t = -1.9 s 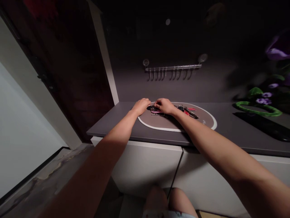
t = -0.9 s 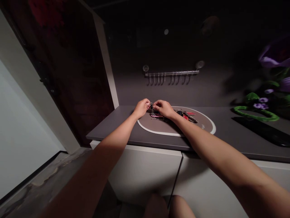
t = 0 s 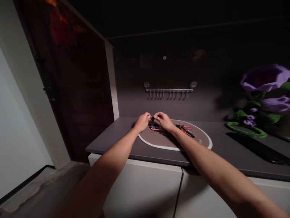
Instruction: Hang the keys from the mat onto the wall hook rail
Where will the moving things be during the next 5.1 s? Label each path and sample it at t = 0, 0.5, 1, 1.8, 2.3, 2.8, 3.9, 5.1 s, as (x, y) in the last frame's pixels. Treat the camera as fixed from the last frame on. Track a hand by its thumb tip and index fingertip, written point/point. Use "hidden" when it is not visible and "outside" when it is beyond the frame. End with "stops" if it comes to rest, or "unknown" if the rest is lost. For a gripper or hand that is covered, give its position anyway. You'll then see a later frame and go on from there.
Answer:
black-headed key bunch: (152, 119) (150, 101) stops
left hand: (149, 116)/(150, 117) (146, 116)/(147, 117) (146, 117)/(147, 118) (146, 118)/(148, 119) (149, 119)/(151, 121) (152, 122)/(153, 124) (151, 125)/(152, 126) (151, 118)/(150, 120)
right hand: (154, 116)/(155, 117) (152, 98)/(153, 100) (151, 96)/(151, 96) (150, 100)/(150, 98) (152, 104)/(153, 102) (157, 116)/(156, 116) (157, 123)/(154, 123) (155, 120)/(154, 120)

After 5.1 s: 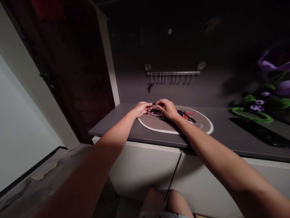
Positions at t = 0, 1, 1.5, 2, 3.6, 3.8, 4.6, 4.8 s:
silver key on a ring: (153, 105) (154, 106) (156, 97) (156, 82) (156, 84) (154, 86) stops
left hand: (153, 104)/(152, 106) (153, 104)/(151, 107) (152, 104)/(153, 106) (153, 105)/(154, 108) (153, 107)/(155, 109) (153, 107)/(155, 110) (154, 111)/(156, 111) (153, 111)/(155, 111)
right hand: (156, 106)/(156, 106) (157, 103)/(157, 105) (157, 97)/(158, 99) (159, 81)/(158, 83) (158, 83)/(157, 85) unknown

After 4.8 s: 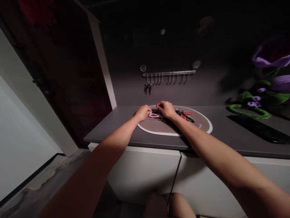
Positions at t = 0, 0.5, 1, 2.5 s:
dark keys on a ring: (155, 111) (153, 109) (152, 106) (154, 106)
left hand: (151, 112)/(152, 113) (149, 109)/(150, 110) (149, 106)/(150, 107) (151, 107)/(152, 110)
right hand: (158, 107)/(156, 108) (157, 108)/(156, 107) (155, 108)/(154, 108) (156, 101)/(156, 102)

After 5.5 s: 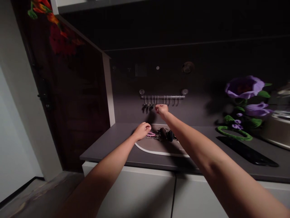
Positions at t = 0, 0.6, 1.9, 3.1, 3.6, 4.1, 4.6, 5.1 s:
keys with pink loop strap: (151, 134) (155, 135) (152, 130) (154, 129) (154, 129) (152, 115) (150, 108) (151, 107)
left hand: (150, 128)/(151, 129) (157, 135)/(157, 133) (153, 125)/(152, 125) (154, 125)/(153, 126) (154, 126)/(154, 127) (149, 124)/(150, 128) (152, 126)/(151, 131) (152, 126)/(152, 131)

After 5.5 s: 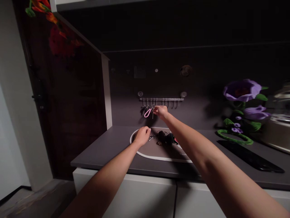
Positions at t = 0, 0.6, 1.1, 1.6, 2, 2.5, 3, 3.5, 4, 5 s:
small silver key bunch: (151, 138) (151, 138) (151, 138) (151, 138) (151, 139) (150, 139) (150, 139) (151, 137) (154, 135) (159, 110)
left hand: (150, 129)/(149, 134) (150, 131)/(151, 133) (150, 134)/(153, 134) (150, 136)/(153, 136) (149, 137)/(151, 137) (150, 135)/(150, 137) (149, 131)/(151, 133) (150, 129)/(151, 130) (151, 129)/(151, 130) (152, 132)/(153, 135)
right hand: (155, 108)/(155, 107) (155, 109)/(156, 108) (156, 117)/(155, 116) (158, 132)/(155, 132) (158, 135)/(156, 136) (157, 134)/(155, 135) (155, 135)/(154, 135) (154, 132)/(154, 132) (156, 130)/(155, 131) (160, 107)/(160, 107)

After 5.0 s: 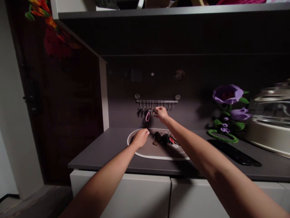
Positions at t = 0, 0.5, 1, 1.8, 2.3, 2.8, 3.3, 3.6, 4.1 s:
right hand: (156, 109)/(156, 109) (155, 106)/(154, 106) (154, 108)/(153, 108) (153, 112)/(153, 111) (153, 114)/(152, 112) (153, 117)/(152, 113) (155, 118)/(154, 115) (158, 121)/(157, 118) (162, 123)/(161, 121)

